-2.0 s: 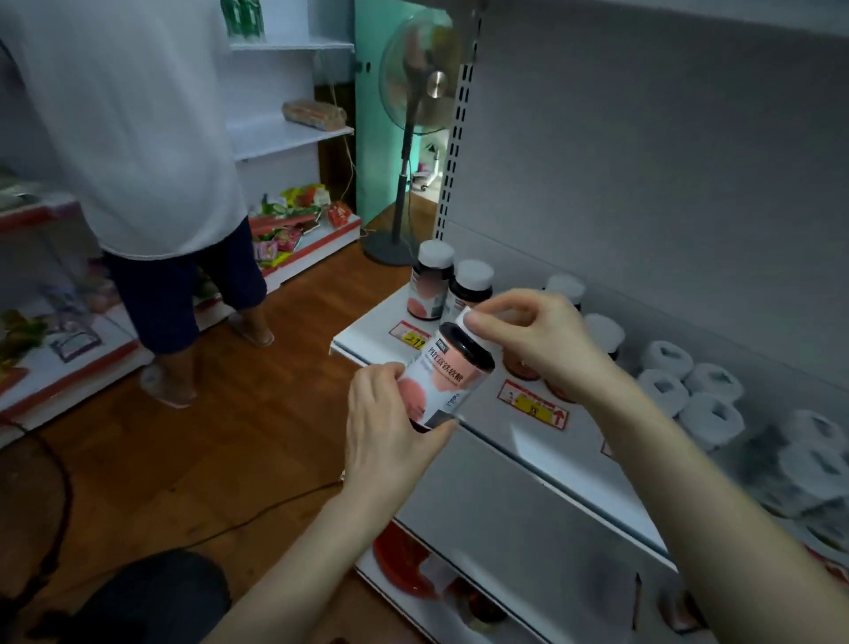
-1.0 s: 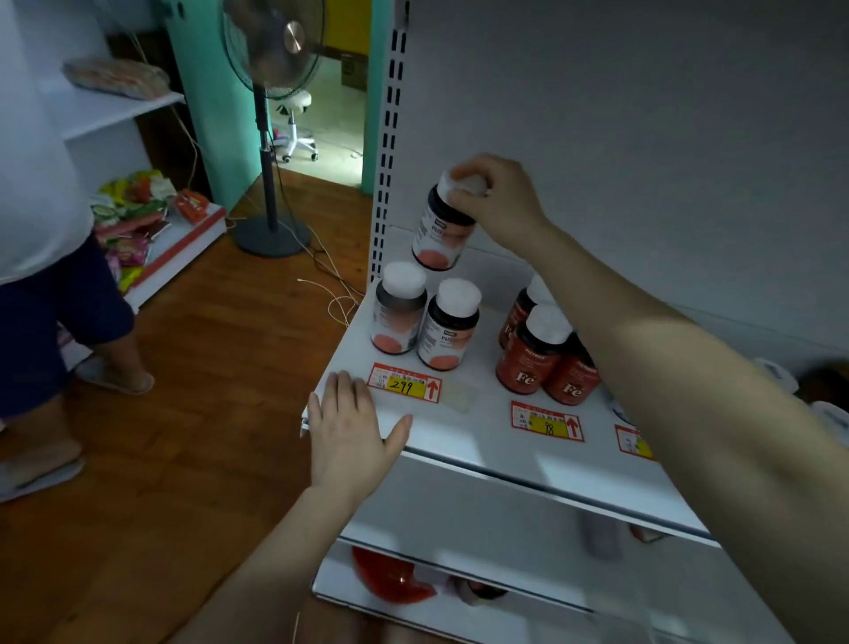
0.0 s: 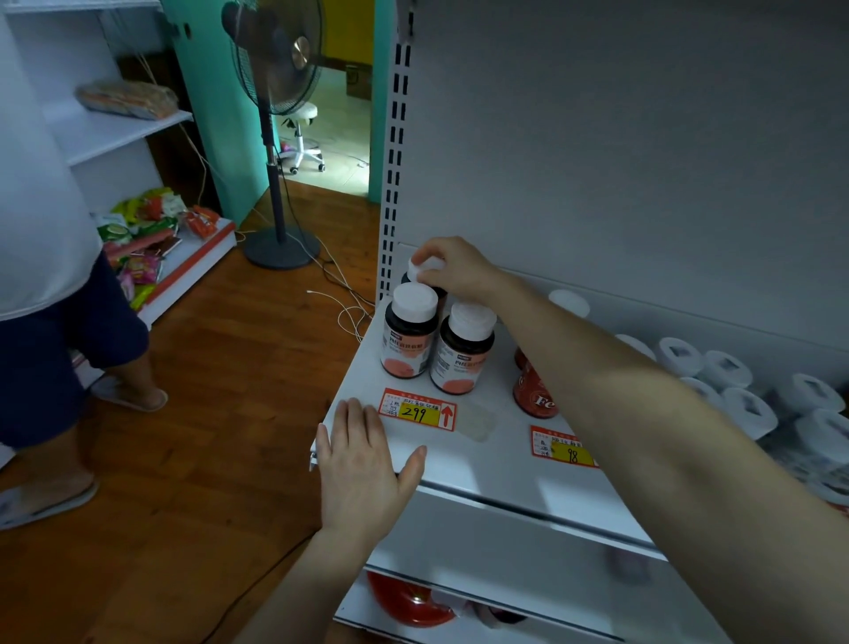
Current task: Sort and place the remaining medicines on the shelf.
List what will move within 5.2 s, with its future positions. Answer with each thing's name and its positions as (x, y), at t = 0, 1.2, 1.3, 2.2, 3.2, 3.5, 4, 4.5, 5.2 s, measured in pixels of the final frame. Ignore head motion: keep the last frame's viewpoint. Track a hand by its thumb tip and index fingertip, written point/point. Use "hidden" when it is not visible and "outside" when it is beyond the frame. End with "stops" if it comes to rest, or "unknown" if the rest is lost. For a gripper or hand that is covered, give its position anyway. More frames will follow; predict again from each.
pink-and-white labeled medicine bottle: hidden (674, 537) (674, 537) (674, 537) (670, 539) (705, 586) outside outside outside
red Fe supplement bottle: hidden (631, 550) (631, 550) (631, 550) (631, 550) (638, 555) (590, 541) (591, 541) (693, 572)
left hand: (418, 430)/(369, 444) outside outside outside outside/(704, 632) (699, 569)/(681, 563) (647, 542)/(631, 537) (658, 561)/(629, 528) (805, 640)/(773, 590)
right hand: (416, 273)/(410, 260) (835, 591)/(806, 579) outside outside (696, 550)/(696, 518) (744, 614)/(736, 574) outside/(792, 635) outside/(784, 626) outside/(831, 628)

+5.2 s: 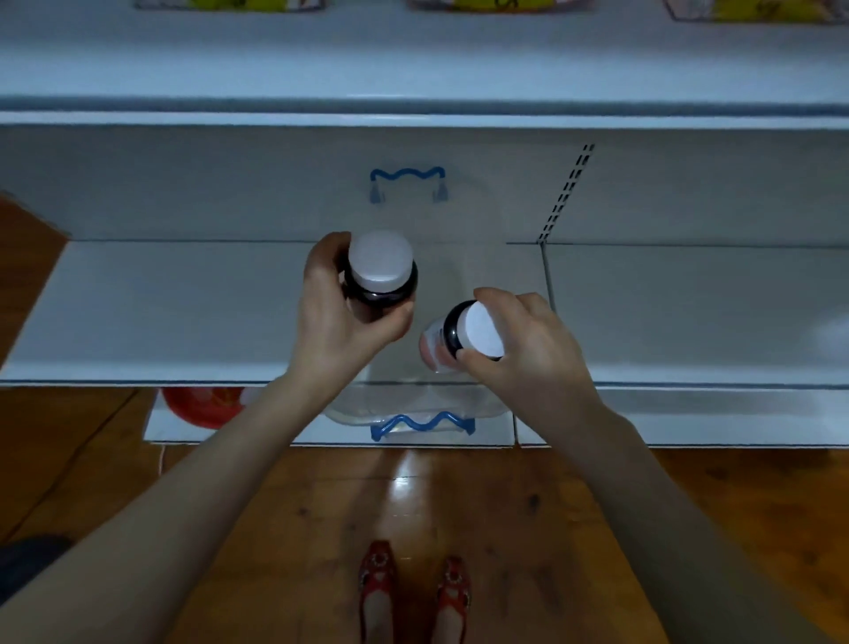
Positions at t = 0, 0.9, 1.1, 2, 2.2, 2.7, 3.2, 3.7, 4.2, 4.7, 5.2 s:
pink-and-white labeled medicine bottle: (459, 336) (282, 487) outside hidden hidden hidden hidden hidden hidden outside outside
red Fe supplement bottle: (379, 277) (77, 431) outside outside outside outside outside outside outside outside outside
left hand: (417, 297)/(365, 241) outside unknown

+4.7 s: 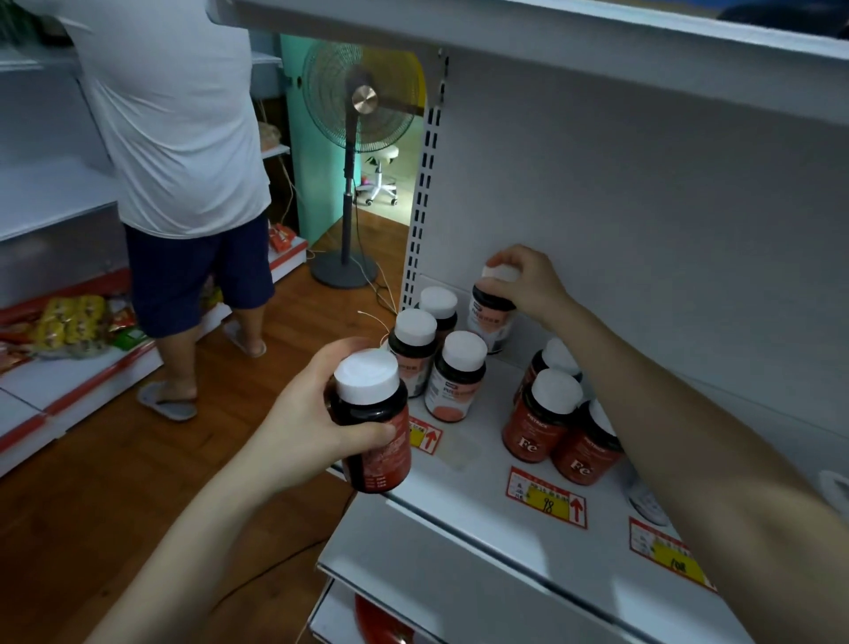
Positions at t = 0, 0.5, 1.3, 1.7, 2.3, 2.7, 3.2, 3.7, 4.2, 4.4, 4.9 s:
pink-and-white labeled medicine bottle: (492, 309) (479, 325) stops
red Fe supplement bottle: (371, 422) (372, 422) (394, 418) (437, 434) (448, 452) (509, 482) (652, 401) (666, 345) (609, 376) stops
left hand: (402, 427)/(380, 343) (394, 423)/(376, 339) (432, 431)/(372, 307) (430, 413)/(417, 355) (428, 513)/(425, 454) (487, 545)/(480, 489) (525, 522)/(479, 465) (508, 542)/(466, 519) (513, 519)/(465, 512) stops
right hand: (478, 280)/(485, 266) (462, 316)/(467, 298) (413, 316)/(413, 310) (438, 371)/(434, 353) (483, 386)/(475, 356) (550, 403)/(547, 405) (690, 348)/(692, 327) (671, 306)/(682, 287) (600, 367)/(610, 355) stops

